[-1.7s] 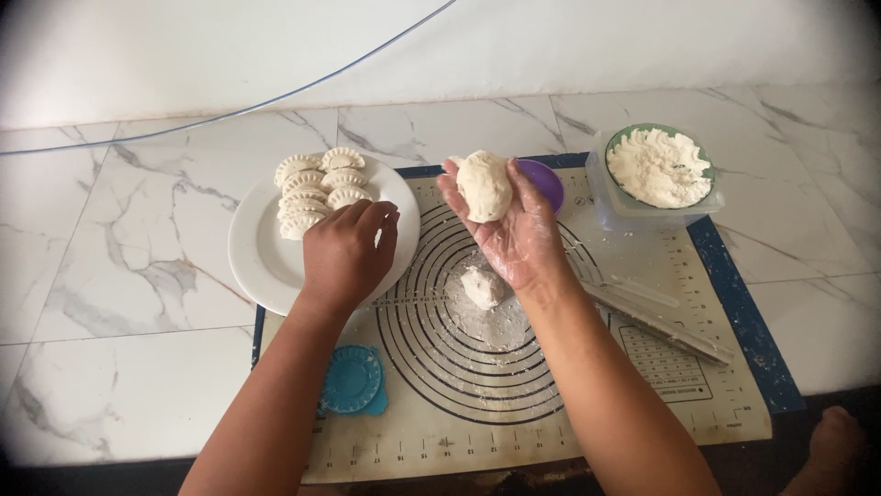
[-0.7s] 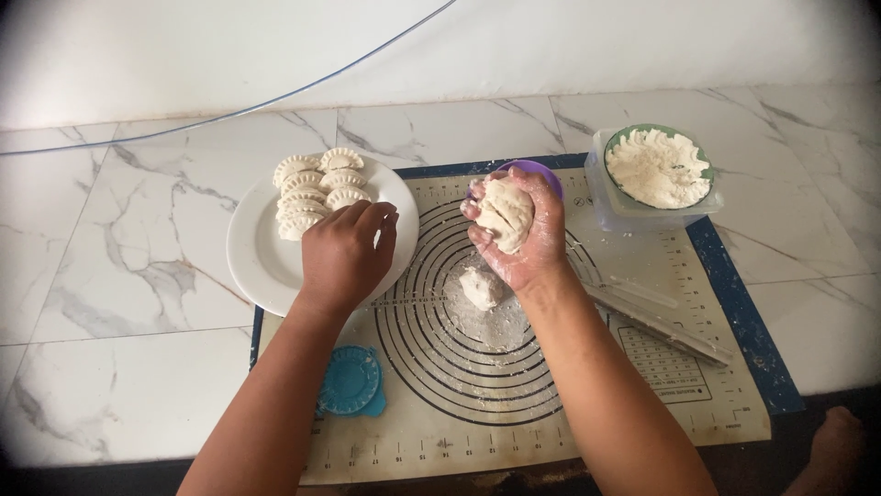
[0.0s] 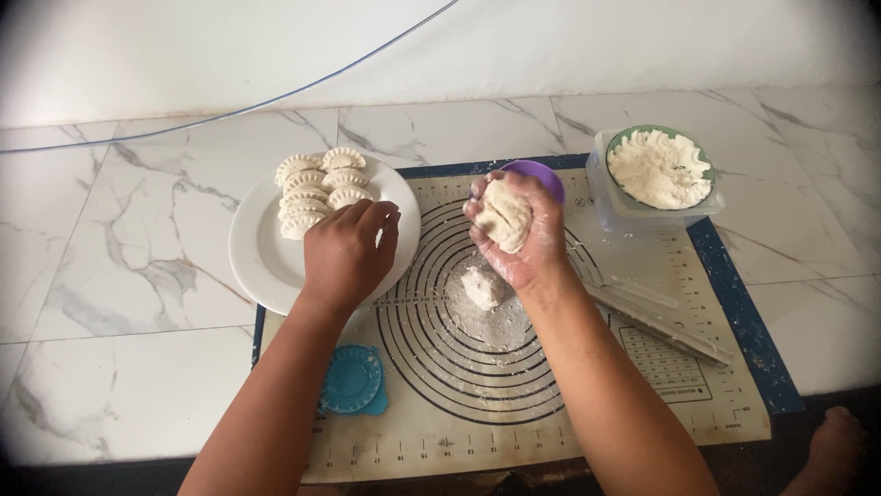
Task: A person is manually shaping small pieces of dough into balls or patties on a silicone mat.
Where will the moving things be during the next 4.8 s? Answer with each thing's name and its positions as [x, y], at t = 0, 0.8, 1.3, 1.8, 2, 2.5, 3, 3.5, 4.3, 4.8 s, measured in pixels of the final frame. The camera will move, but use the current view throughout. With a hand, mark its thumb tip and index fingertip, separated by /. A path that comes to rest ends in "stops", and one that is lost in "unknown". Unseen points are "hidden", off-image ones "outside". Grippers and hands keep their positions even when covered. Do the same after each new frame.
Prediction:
large dough ball: [505, 216] [503, 207] [505, 205] [499, 230] [504, 232] [491, 203] [509, 204] [499, 226] [519, 182] [520, 203]
left hand: [382, 215]/[390, 214] [383, 217]/[392, 213] [383, 217]/[391, 214] [383, 216]/[393, 214] [383, 217]/[392, 213] [383, 215]/[392, 213] [383, 216]/[391, 213] [385, 217]/[392, 214] [471, 314]/[494, 269] [465, 296]/[478, 264]
right hand: [511, 176]/[489, 178] [531, 167]/[493, 162] [528, 164]/[496, 166] [494, 180]/[486, 194] [499, 185]/[495, 201] [514, 174]/[482, 163] [537, 160]/[501, 164] [506, 169]/[490, 191] [549, 153]/[518, 151] [533, 164]/[511, 165]

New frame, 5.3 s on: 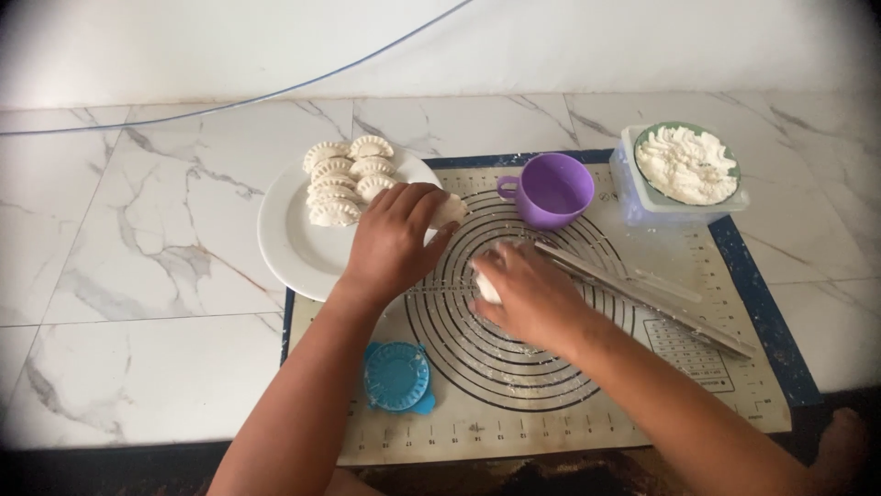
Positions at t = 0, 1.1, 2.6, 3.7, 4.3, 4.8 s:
small dough piece: [449, 211] [436, 203] [426, 198] stops
left hand: [451, 224]/[445, 196] [439, 215]/[430, 190] [433, 208]/[419, 186] stops
right hand: [481, 298]/[475, 262] [462, 289]/[469, 284] [496, 263]/[476, 244] [516, 257]/[507, 220] [508, 266]/[499, 223] [510, 252]/[496, 245]

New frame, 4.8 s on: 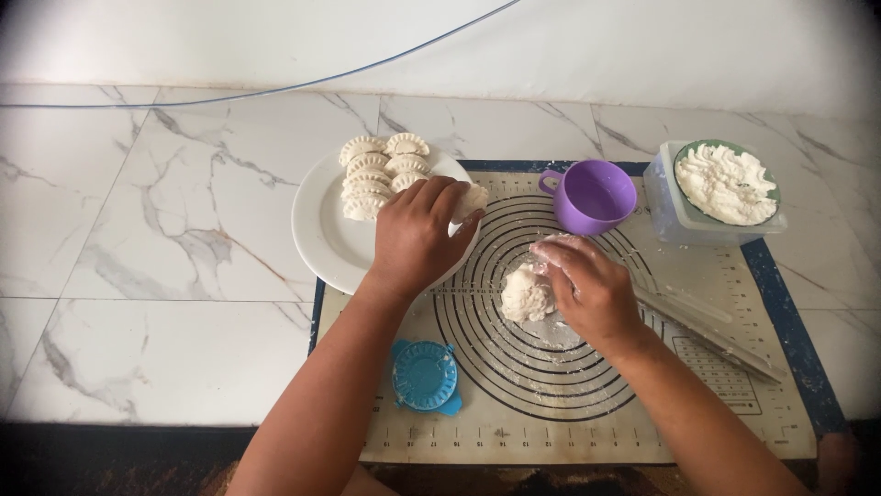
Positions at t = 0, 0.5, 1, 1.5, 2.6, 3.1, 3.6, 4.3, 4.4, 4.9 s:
large dough ball: [527, 293] [517, 289] [508, 288] [553, 305] [550, 317] [528, 281] [577, 297] [554, 291] [556, 251] [506, 274]
small dough piece: [471, 201] [471, 200] [474, 201] [475, 199] [472, 205] [483, 211] [507, 233] [496, 216] [487, 208] [480, 200]
left hand: [474, 213]/[464, 187] [476, 212]/[465, 189] [478, 212]/[466, 189] [475, 211]/[463, 188] [479, 215]/[468, 193] [484, 223]/[477, 199] [506, 243]/[509, 218] [499, 228]/[496, 203] [489, 220]/[483, 194] [481, 212]/[474, 187]
right hand: [550, 257]/[537, 250] [493, 308]/[509, 260] [494, 284]/[499, 270] [531, 267]/[550, 274] [534, 309]/[546, 301] [514, 288]/[526, 278] [558, 286]/[571, 295] [538, 293]/[550, 294] [536, 260]/[551, 261] [492, 275]/[504, 266]

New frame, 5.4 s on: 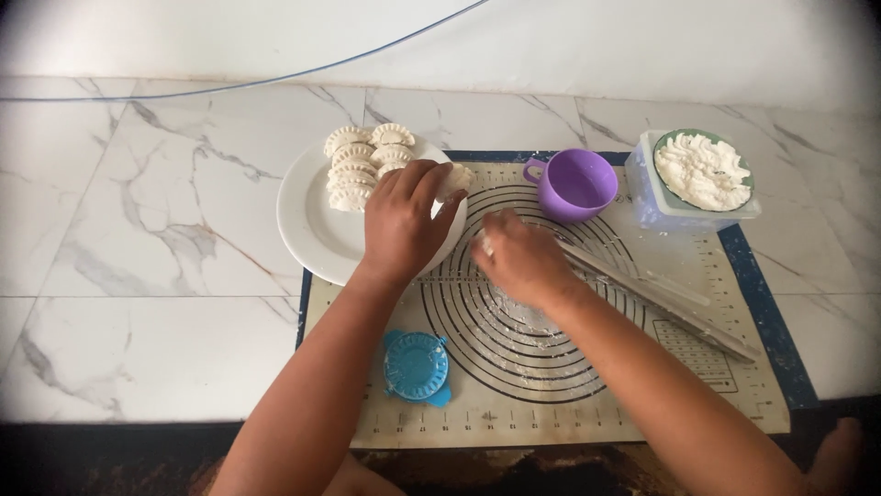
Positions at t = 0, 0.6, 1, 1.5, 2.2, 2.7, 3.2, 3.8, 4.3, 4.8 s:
large dough ball: [489, 244] [530, 294] [499, 319] [557, 269] [555, 239] [580, 232] [560, 242] [548, 244] [556, 255] [559, 262]
small dough piece: [457, 180] [451, 179] [458, 185] [477, 211] [491, 243] stops
left hand: [457, 192]/[446, 169] [453, 190]/[443, 168] [459, 196]/[450, 175] [480, 220]/[480, 200] [495, 251]/[499, 226] [490, 232]/[492, 206] [483, 220]/[482, 199] stops
right hand: [473, 244]/[484, 234] [517, 298]/[525, 290] [487, 315]/[507, 303] [577, 227]/[538, 241] [574, 209]/[527, 208] [599, 195]/[556, 193] [574, 202]/[532, 205] [549, 213]/[523, 210] [546, 227]/[519, 224] [538, 227]/[540, 236]

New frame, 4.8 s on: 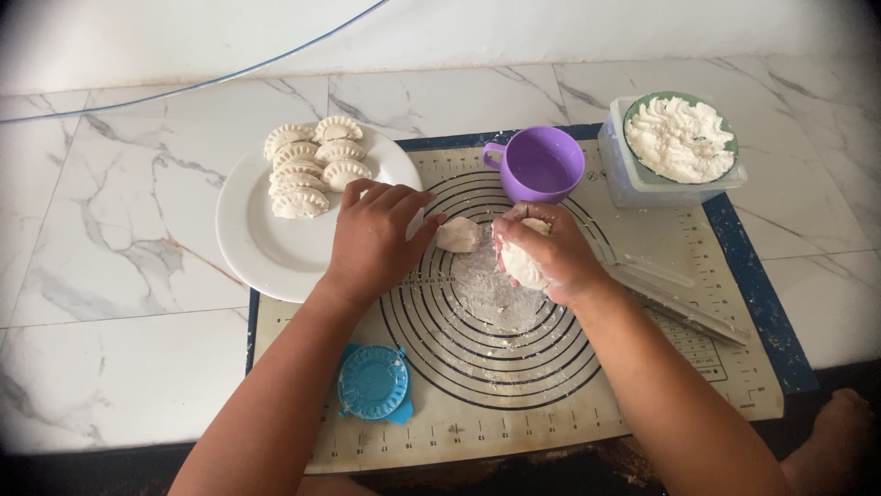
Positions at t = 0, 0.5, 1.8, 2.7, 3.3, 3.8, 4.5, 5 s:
large dough ball: [524, 255] [511, 228] [506, 294] [494, 303] [450, 317] [498, 249] [506, 210] [515, 216]
left hand: [436, 214]/[434, 195] [433, 215]/[431, 195] [430, 213]/[425, 197] [425, 210]/[421, 194] [423, 207]/[420, 193] [423, 207]/[419, 191] [467, 253]/[480, 216] [481, 270]/[514, 230]
right hand: [498, 219]/[503, 227] [501, 242]/[499, 202] [497, 314]/[494, 274] [480, 321]/[490, 283] [439, 343]/[435, 303] [478, 254]/[485, 202] [525, 167]/[500, 169] [534, 174]/[509, 182]

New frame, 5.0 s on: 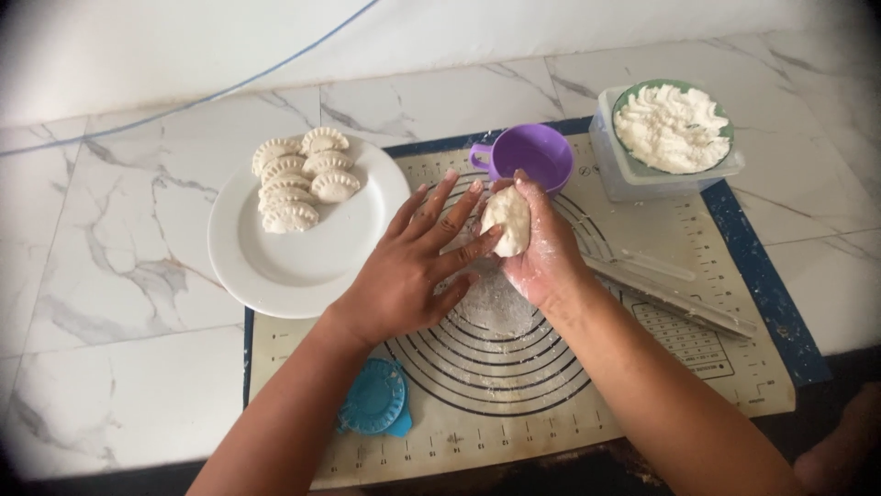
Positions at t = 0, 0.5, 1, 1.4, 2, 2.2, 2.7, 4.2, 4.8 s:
large dough ball: [507, 220] [501, 215] [505, 241] [509, 252] [511, 224] [502, 239] [558, 211] [550, 135] [541, 114]
left hand: [474, 277]/[504, 236] [454, 258]/[443, 185] [447, 246]/[436, 181] [441, 240]/[432, 178] [433, 232]/[431, 196] [433, 231]/[429, 199] [427, 230]/[425, 202] [421, 226]/[414, 212] [417, 225]/[415, 206]
right hand: [522, 177]/[498, 186] [522, 172]/[488, 173] [518, 175]/[481, 212] [505, 209]/[491, 216] [522, 177]/[488, 181] [505, 190]/[480, 202] [580, 165]/[545, 169] [545, 163]/[548, 106] [556, 104]/[537, 90]

